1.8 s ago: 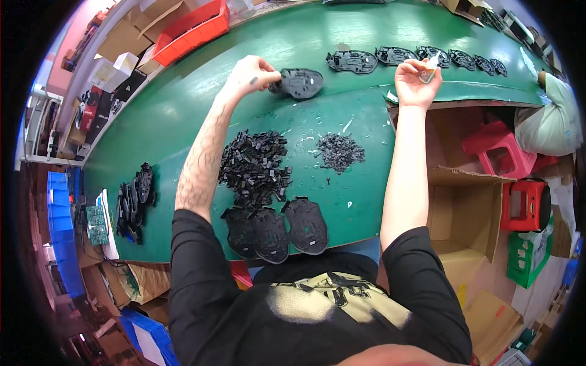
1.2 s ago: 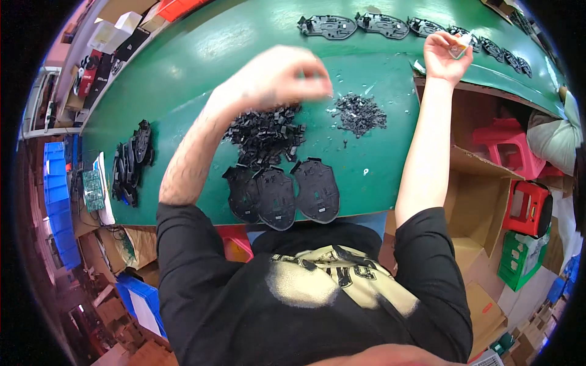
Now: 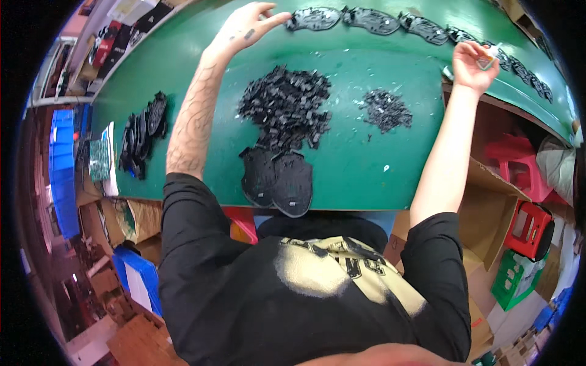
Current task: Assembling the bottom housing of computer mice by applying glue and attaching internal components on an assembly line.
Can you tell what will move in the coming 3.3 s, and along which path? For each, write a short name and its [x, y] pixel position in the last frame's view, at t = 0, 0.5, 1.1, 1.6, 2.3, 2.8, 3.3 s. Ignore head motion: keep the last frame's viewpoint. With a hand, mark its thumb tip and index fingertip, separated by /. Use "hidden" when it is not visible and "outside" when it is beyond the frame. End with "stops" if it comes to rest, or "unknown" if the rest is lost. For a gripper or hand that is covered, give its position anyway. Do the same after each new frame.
black mouse bottom housing: [292, 184] [293, 189] [261, 25] [273, 30] stops
black mouse bottom housing: [259, 177] [259, 177] [259, 177] [259, 177] [259, 178] [217, 58] [236, 42]
left hand: [295, 24]/[282, 20] [293, 171]/[295, 162] [246, 24]/[242, 25] [261, 39]/[259, 33] [254, 164]/[258, 157] [199, 66]/[200, 59] [222, 46]/[222, 42]

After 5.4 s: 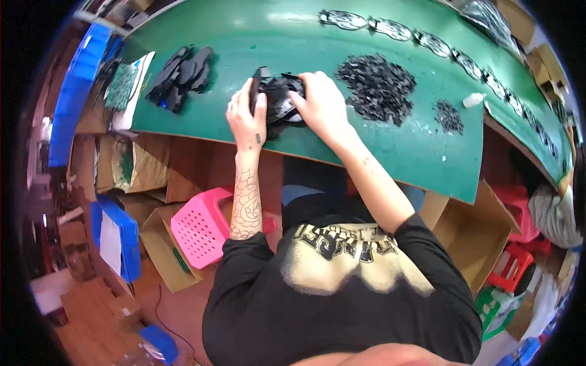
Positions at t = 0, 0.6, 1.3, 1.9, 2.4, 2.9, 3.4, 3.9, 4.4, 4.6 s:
black mouse bottom housing: hidden [348, 162] [390, 160] stops
black mouse bottom housing: hidden [305, 93] [305, 93] [317, 104] [350, 151] stops
black mouse bottom housing: hidden [313, 115] [313, 115] [313, 115] [313, 115] [301, 134] [314, 132] stops
black mouse bottom housing: hidden [253, 103] [253, 103] [253, 103] [253, 103] [253, 103] [253, 103] [269, 108] [270, 118] [270, 117]
left hand: [262, 95]/[249, 80] [332, 148]/[336, 141] [386, 173]/[380, 132] [320, 127]/[325, 122] [334, 171]/[343, 151] [297, 139]/[304, 125] [286, 134]/[298, 127] [263, 128]/[256, 113] [268, 140]/[262, 125] [271, 139]/[266, 123]
right hand: [289, 93]/[303, 76] [435, 149]/[439, 143] [438, 131]/[441, 127] [450, 131]/[450, 130] [451, 132]/[452, 126] unknown

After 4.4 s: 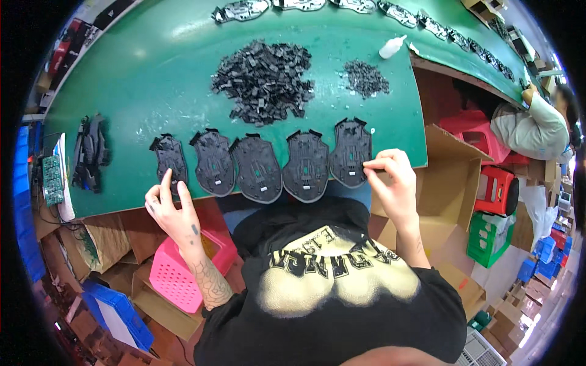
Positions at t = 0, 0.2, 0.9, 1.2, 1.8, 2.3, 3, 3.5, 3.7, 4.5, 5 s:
left hand: [179, 184]/[168, 171] [181, 182]/[170, 169] [349, 199]/[358, 171] [352, 193]/[360, 163] [317, 232]/[332, 218] [308, 210]/[322, 193] [312, 208]/[321, 189] [304, 219]/[315, 204] [292, 222]/[302, 210] [315, 195]/[320, 175] [303, 217]/[311, 202]
right hand: [369, 171]/[370, 166] [367, 170]/[370, 164] [369, 137]/[371, 133] [390, 92]/[393, 85] [353, 161]/[349, 156] [333, 174]/[330, 167] [361, 118]/[364, 112] [374, 94]/[378, 89] [389, 98]/[388, 97] [379, 113]/[374, 102] [299, 165]/[295, 158]

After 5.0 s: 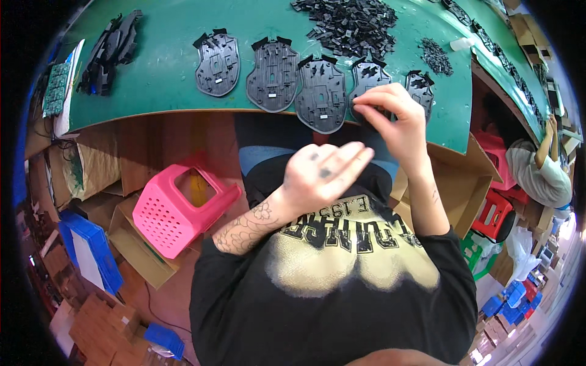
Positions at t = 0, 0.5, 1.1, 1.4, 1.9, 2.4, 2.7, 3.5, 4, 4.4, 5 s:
left hand: [348, 164]/[368, 148] [319, 142]/[334, 125] [318, 144]/[333, 125] [315, 142]/[332, 125] [316, 137]/[333, 121] [319, 136]/[331, 113] [316, 135]/[334, 113] [283, 126]/[285, 105] [283, 126]/[287, 104] [283, 126]/[287, 104] [278, 126]/[285, 104]
right hand: [363, 108]/[363, 99] [346, 113]/[349, 106] [345, 113]/[350, 109] [342, 114]/[347, 106] [348, 101]/[353, 95] [435, 76]/[435, 71] [428, 73]/[429, 68] [298, 92]/[298, 85] [295, 93]/[298, 87] [297, 90]/[301, 85] [292, 87]/[296, 78]

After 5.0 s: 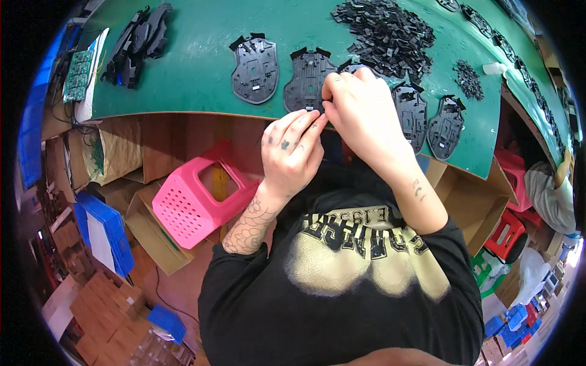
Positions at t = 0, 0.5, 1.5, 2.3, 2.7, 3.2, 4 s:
left hand: [313, 137]/[323, 117] [316, 131]/[323, 106] [302, 137]/[310, 114] [282, 118]/[276, 97] [283, 120]/[278, 97] [281, 121]/[278, 99] [267, 120]/[267, 102]
right hand: [330, 101]/[336, 92] [414, 78]/[418, 75] [482, 98]/[482, 95] [279, 78]/[280, 73] [282, 78]/[282, 72] [282, 80]/[282, 73] [492, 76]/[519, 84]

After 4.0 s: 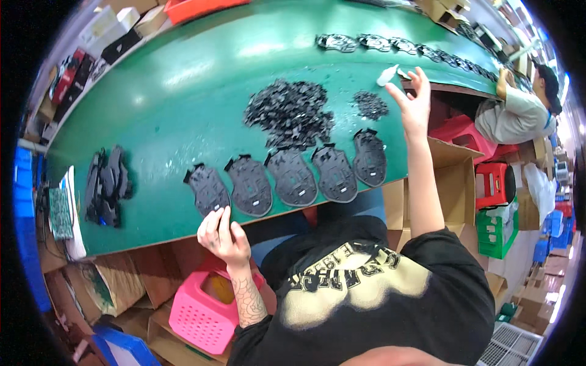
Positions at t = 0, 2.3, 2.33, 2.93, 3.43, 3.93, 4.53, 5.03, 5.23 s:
small white glue bottle: [388, 75] [380, 188] [379, 189] [380, 186] [346, 192] [337, 193] [329, 195] [293, 199] [294, 200]
left hand: [233, 223]/[226, 209] [153, 219]/[157, 210] [153, 219]/[158, 209] [155, 219]/[159, 209] [159, 215]/[163, 208] [160, 215]/[164, 207] [163, 214]/[166, 207] stops
right hand: [385, 83]/[411, 67] [362, 189]/[373, 177] [359, 190]/[370, 177] [362, 187]/[373, 176] [329, 199]/[337, 181] [319, 199]/[326, 183] [310, 204]/[317, 186] [276, 209]/[280, 190] [277, 208]/[281, 190]

